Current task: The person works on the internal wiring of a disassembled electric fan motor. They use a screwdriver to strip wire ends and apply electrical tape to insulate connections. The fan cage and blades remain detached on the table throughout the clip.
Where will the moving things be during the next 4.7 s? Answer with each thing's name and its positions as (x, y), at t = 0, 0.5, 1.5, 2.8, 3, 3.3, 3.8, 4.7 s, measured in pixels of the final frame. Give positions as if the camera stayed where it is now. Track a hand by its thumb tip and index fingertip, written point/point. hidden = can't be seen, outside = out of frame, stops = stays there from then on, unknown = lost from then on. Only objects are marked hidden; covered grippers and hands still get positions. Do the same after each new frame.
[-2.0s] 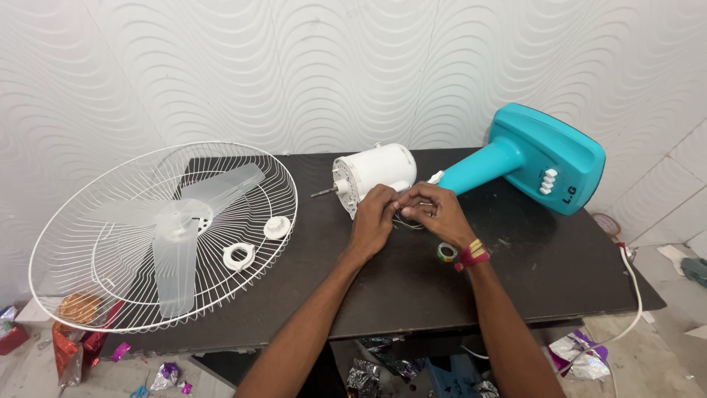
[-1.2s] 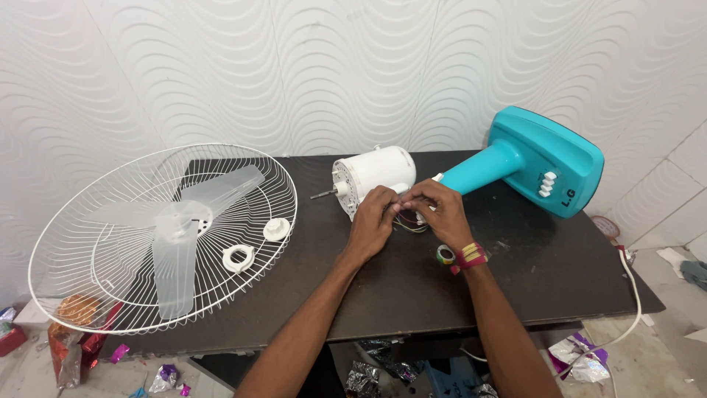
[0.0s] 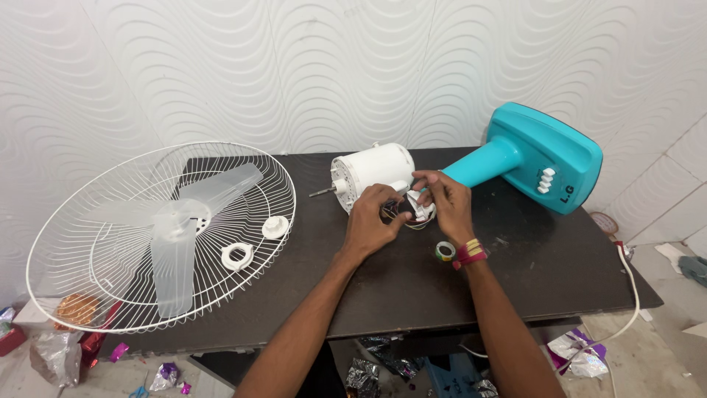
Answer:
left hand: (406, 217)/(399, 201) (400, 210)/(397, 204) (399, 216)/(389, 209) (395, 197)/(394, 189) (396, 200)/(385, 190) (396, 200)/(383, 189) (395, 201)/(381, 188) (396, 202)/(388, 191)
right hand: (431, 173)/(416, 175) (407, 202)/(407, 195) (405, 198)/(408, 193) (407, 194)/(404, 189) (407, 195)/(405, 189) (407, 194)/(405, 189) (405, 195)/(404, 190) (401, 197)/(403, 193)

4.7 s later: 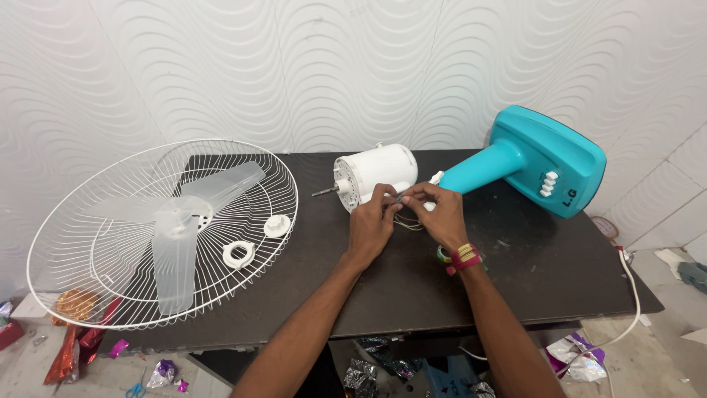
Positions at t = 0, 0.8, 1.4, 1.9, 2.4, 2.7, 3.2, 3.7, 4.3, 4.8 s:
left hand: (400, 203)/(392, 192) (394, 202)/(393, 202) (391, 205)/(391, 205) (392, 204)/(392, 202) (394, 201)/(393, 198) (396, 202)/(395, 199) (401, 207)/(397, 184) (388, 217)/(389, 199) (394, 213)/(390, 204) (398, 213)/(390, 208)
right hand: (406, 198)/(407, 194) (405, 198)/(407, 193) (402, 202)/(403, 197) (403, 202)/(402, 197) (400, 201)/(403, 187) (404, 199)/(405, 194) (415, 191)/(417, 176) (440, 178)/(439, 172) (440, 241)/(442, 231) (449, 258)/(454, 244)

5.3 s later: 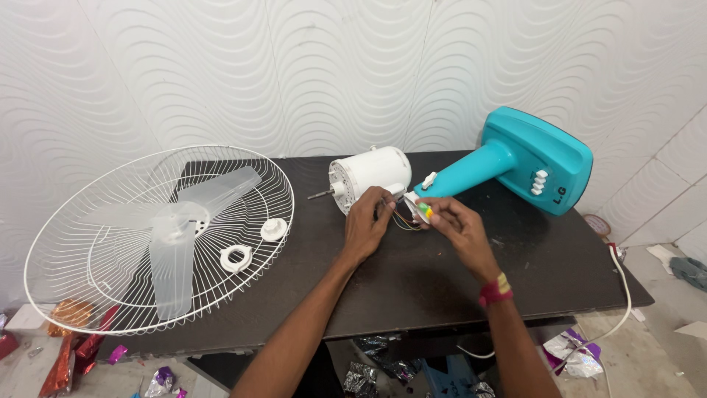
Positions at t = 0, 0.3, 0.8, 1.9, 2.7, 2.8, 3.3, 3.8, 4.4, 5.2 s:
green and yellow electrical tape roll: (423, 210) (400, 181) (398, 191) (415, 182) (406, 192) (404, 193) stops
left hand: (392, 204)/(390, 201) (388, 197)/(387, 197) (387, 194)/(386, 192) (392, 197)/(390, 192) (401, 198)/(396, 179) (397, 194)/(395, 181) (401, 201)/(398, 188) stops
right hand: (431, 215)/(426, 212) (404, 185)/(401, 181) (405, 195)/(398, 188) (424, 181)/(410, 184) (411, 198)/(404, 192) (409, 199)/(402, 193) (406, 206)/(407, 191) (403, 208)/(411, 183) (405, 206)/(405, 185) (401, 208)/(411, 192)

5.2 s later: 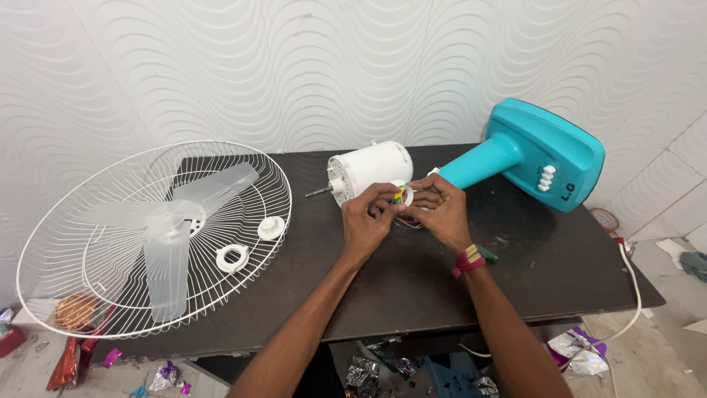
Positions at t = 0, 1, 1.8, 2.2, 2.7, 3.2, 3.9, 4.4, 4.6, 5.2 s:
left hand: (401, 203)/(397, 190) (400, 205)/(395, 193) (401, 205)/(395, 189) (403, 203)/(396, 194) (390, 193)/(392, 189) (385, 197)/(384, 195) (402, 203)/(392, 187) stops

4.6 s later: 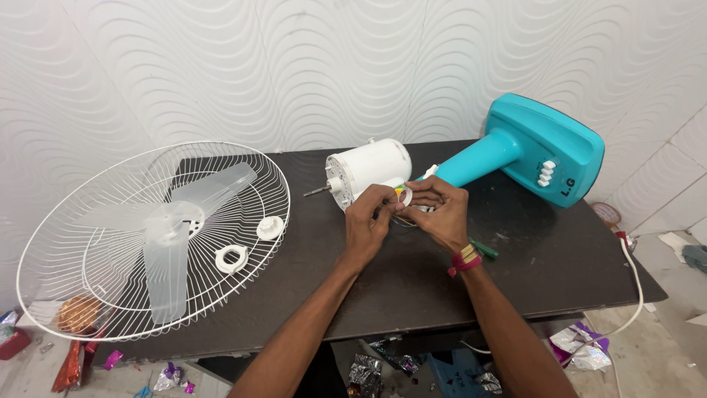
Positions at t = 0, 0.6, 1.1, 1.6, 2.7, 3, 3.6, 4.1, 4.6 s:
left hand: (399, 204)/(394, 197) (401, 202)/(395, 190) (400, 202)/(395, 195) (402, 201)/(395, 194) (387, 192)/(390, 196) (388, 191)/(387, 186) (389, 192)/(383, 191) (383, 187)/(379, 178) (400, 200)/(395, 189)
right hand: (398, 206)/(406, 184) (397, 207)/(406, 187) (397, 208)/(405, 187) (397, 207)/(406, 187) (400, 198)/(413, 188) (397, 202)/(417, 195) (392, 211)/(400, 194) (393, 210)/(402, 199) (407, 194)/(420, 194)

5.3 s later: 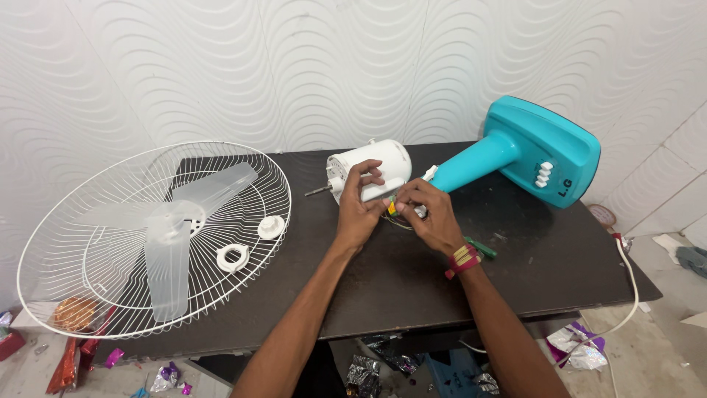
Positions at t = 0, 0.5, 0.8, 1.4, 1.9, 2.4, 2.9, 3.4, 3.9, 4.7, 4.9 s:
green and yellow electrical tape roll: (393, 207) (403, 228) (415, 240) (428, 257) (430, 257) (443, 258) (452, 264) (455, 265) (453, 264) hidden hidden
green-handled screwdriver: (477, 245) (477, 245) (476, 243) (510, 255) (516, 247) (542, 244) (539, 242) stops
left hand: (392, 204)/(382, 164) (406, 221)/(404, 179) (412, 232)/(430, 194) (431, 248)/(447, 221) (445, 251)/(461, 233) (461, 254)/(480, 238) (470, 257)/(489, 240) (474, 258)/(483, 244) (471, 259)/(488, 242) (470, 259)/(493, 241) (472, 254)/(494, 234)
right hand: (399, 206)/(399, 204) (439, 193)/(437, 199) (470, 249)/(485, 240) (498, 243)/(499, 243) (494, 236)/(494, 238) (527, 225)/(520, 232) (520, 226)/(517, 234) (507, 228)/(506, 234) (515, 226)/(511, 233) stops

